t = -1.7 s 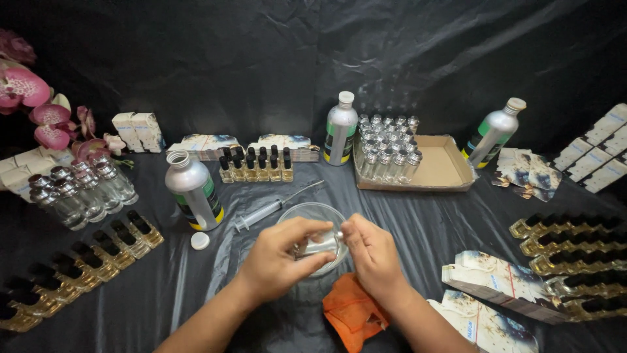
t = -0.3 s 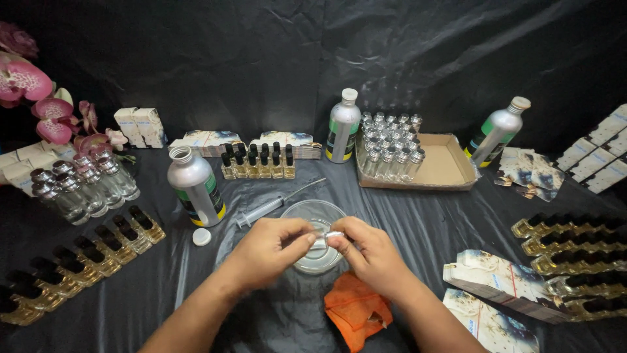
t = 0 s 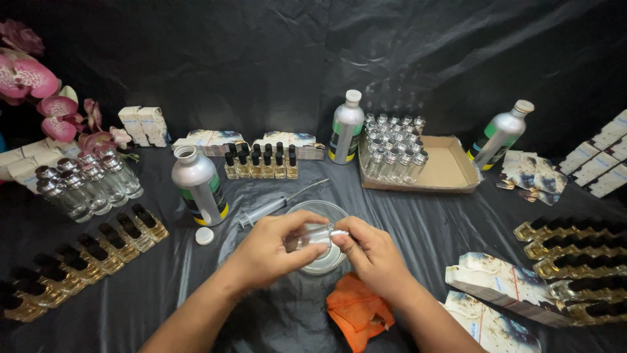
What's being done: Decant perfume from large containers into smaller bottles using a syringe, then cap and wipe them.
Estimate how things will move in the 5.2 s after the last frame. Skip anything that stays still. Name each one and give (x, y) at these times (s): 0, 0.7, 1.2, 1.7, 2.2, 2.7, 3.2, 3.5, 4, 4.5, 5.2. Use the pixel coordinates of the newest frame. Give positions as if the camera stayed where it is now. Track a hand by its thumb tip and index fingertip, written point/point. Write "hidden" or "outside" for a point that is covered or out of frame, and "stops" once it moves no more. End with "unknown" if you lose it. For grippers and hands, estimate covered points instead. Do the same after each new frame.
clear glass perfume bottle: (312, 237) (312, 236) (315, 237) (309, 233) (313, 239) (330, 224) (460, 134) (434, 145) (427, 149) (421, 154) hidden
shiny silver bottle cap: hidden hidden hidden (372, 243) (339, 230) (359, 211) (474, 121) (439, 133) (428, 138) hidden hidden
left hand: (323, 250)/(327, 228) (324, 249)/(325, 224) (328, 251)/(327, 223) (323, 242)/(322, 216) (325, 250)/(323, 227) (324, 245)/(314, 206) (316, 229)/(314, 205) (316, 227)/(316, 206) (317, 224)/(316, 206) (313, 221)/(314, 206) (244, 192)/(249, 188)
right hand: (336, 237)/(335, 240) (341, 226)/(342, 244) (354, 222)/(347, 242) (367, 251)/(364, 238) (337, 236)/(330, 221) (344, 227)/(354, 199) (459, 135)/(473, 114) (429, 144)/(438, 126) (427, 146)/(429, 131) (429, 152)/(429, 141) (360, 212)/(362, 199)

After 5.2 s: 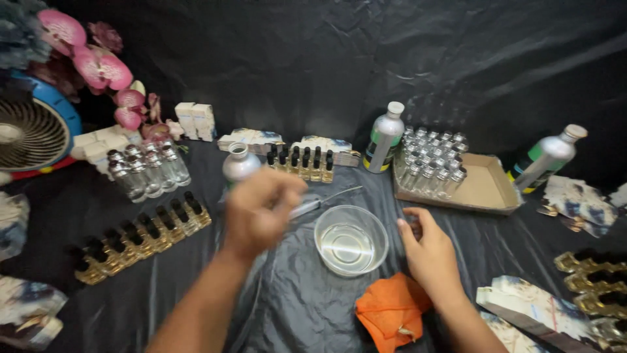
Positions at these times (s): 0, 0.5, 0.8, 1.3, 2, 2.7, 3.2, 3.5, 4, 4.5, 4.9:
clear glass perfume bottle: (129, 182) (129, 182) (131, 177) (119, 145) (363, 250) (346, 242) (361, 255) (353, 248) (339, 231) (344, 235) (368, 253)
shiny silver bottle cap: (118, 168) (113, 155) (110, 146) (103, 125) (408, 257) (406, 251) (408, 253) (410, 254) stops
silver spray pump: hidden hidden hidden hidden (393, 261) (375, 235) (386, 252) (384, 245) (443, 238) hidden hidden
left hand: (300, 189)/(305, 186) (145, 170)/(119, 154) (126, 180)/(123, 163) (126, 139)/(89, 114) (382, 263)/(375, 246) (360, 251)/(360, 231) (373, 263)/(377, 243) (364, 248)/(370, 238) (348, 228)/(351, 222) (351, 245)/(356, 217) (379, 272)/(374, 242)
right hand: (401, 223)/(403, 210) (402, 238)/(412, 217) (400, 239)/(409, 219) (401, 238)/(410, 217) (408, 247)/(400, 253) (410, 255)/(408, 229) (389, 248)/(393, 269) (388, 254)/(379, 239) (438, 241)/(440, 234) (424, 249)/(419, 229) (373, 258)/(374, 243)

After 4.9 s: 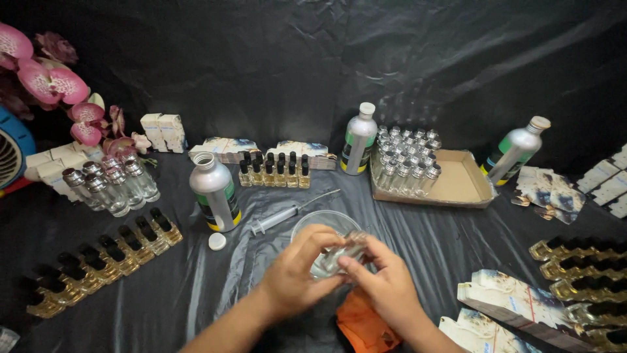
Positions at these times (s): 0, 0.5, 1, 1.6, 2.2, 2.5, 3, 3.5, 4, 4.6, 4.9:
clear glass perfume bottle: (339, 256) (361, 239) (363, 241) (361, 240) (362, 239) (361, 240) (360, 240) (361, 240) (361, 241) (366, 236) (358, 231)
plastic syringe with tube: (275, 219) (279, 215) (245, 183) (89, 159) (169, 122) (177, 129) (172, 123) (172, 118) (162, 98) (147, 96) (148, 97)
left hand: (348, 275)/(340, 245) (270, 227)/(267, 213) (245, 192)/(238, 174) (93, 167)/(59, 113) (166, 116)/(162, 90) (157, 113)/(180, 102) (152, 102)/(171, 90) (179, 121)/(169, 74) (183, 113)/(162, 92) (171, 109)/(142, 88) (167, 111)/(152, 91)
right hand: (342, 261)/(343, 245) (354, 249)/(354, 233) (355, 252)/(358, 232) (354, 251)/(353, 234) (356, 249)/(356, 232) (355, 250)/(356, 235) (353, 250)/(354, 235) (354, 249)/(354, 234) (354, 249)/(354, 236) (359, 246)/(359, 231) (351, 242)/(350, 224)

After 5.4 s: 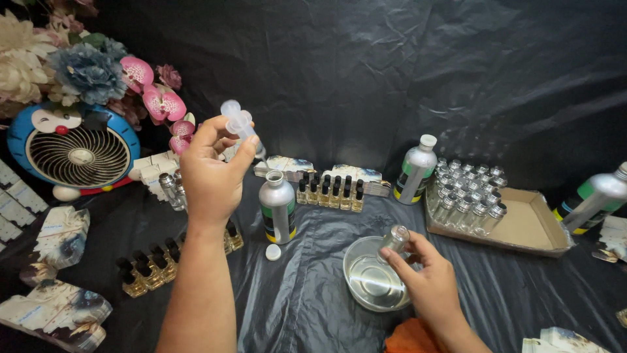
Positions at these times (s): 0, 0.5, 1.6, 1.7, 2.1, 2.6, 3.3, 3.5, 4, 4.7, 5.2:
clear glass perfume bottle: (394, 243) (395, 258) (395, 258) (395, 258) (400, 260) (402, 260) (399, 256) (393, 250) (387, 243) (394, 249) (392, 249)
plastic syringe with tube: (243, 126) (220, 122) (339, 166) (346, 172) (363, 189) (361, 181) (350, 179) (349, 174) (347, 173) (357, 182) (355, 181)
left hand: (252, 137)/(243, 127) (236, 132)/(202, 118) (349, 176)/(339, 153) (355, 185)/(347, 159) (378, 204)/(381, 179) (340, 156)/(377, 168) (339, 155)/(367, 162) (332, 149)/(366, 144) (328, 149)/(363, 139) (344, 154)/(379, 152) (341, 155)/(377, 150)
right hand: (386, 252)/(389, 237) (387, 266)/(396, 250) (387, 264)/(395, 251) (387, 264)/(393, 249) (385, 266)/(403, 256) (386, 265)/(403, 244) (385, 263)/(394, 234) (384, 258)/(387, 235) (376, 248)/(376, 219) (380, 256)/(390, 232) (381, 254)/(390, 227)

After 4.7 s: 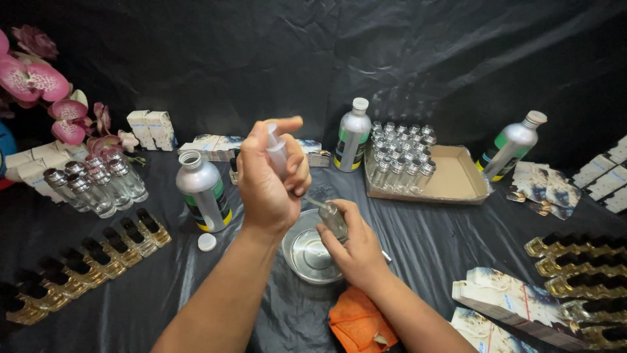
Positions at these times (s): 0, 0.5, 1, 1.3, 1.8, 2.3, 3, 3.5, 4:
left hand: (257, 122)/(299, 117) (255, 123)/(297, 115) (255, 120)/(295, 107) (256, 125)/(298, 115) (256, 122)/(296, 113) (255, 121)/(296, 107) (252, 122)/(292, 111) (253, 121)/(293, 106) (249, 121)/(290, 103)

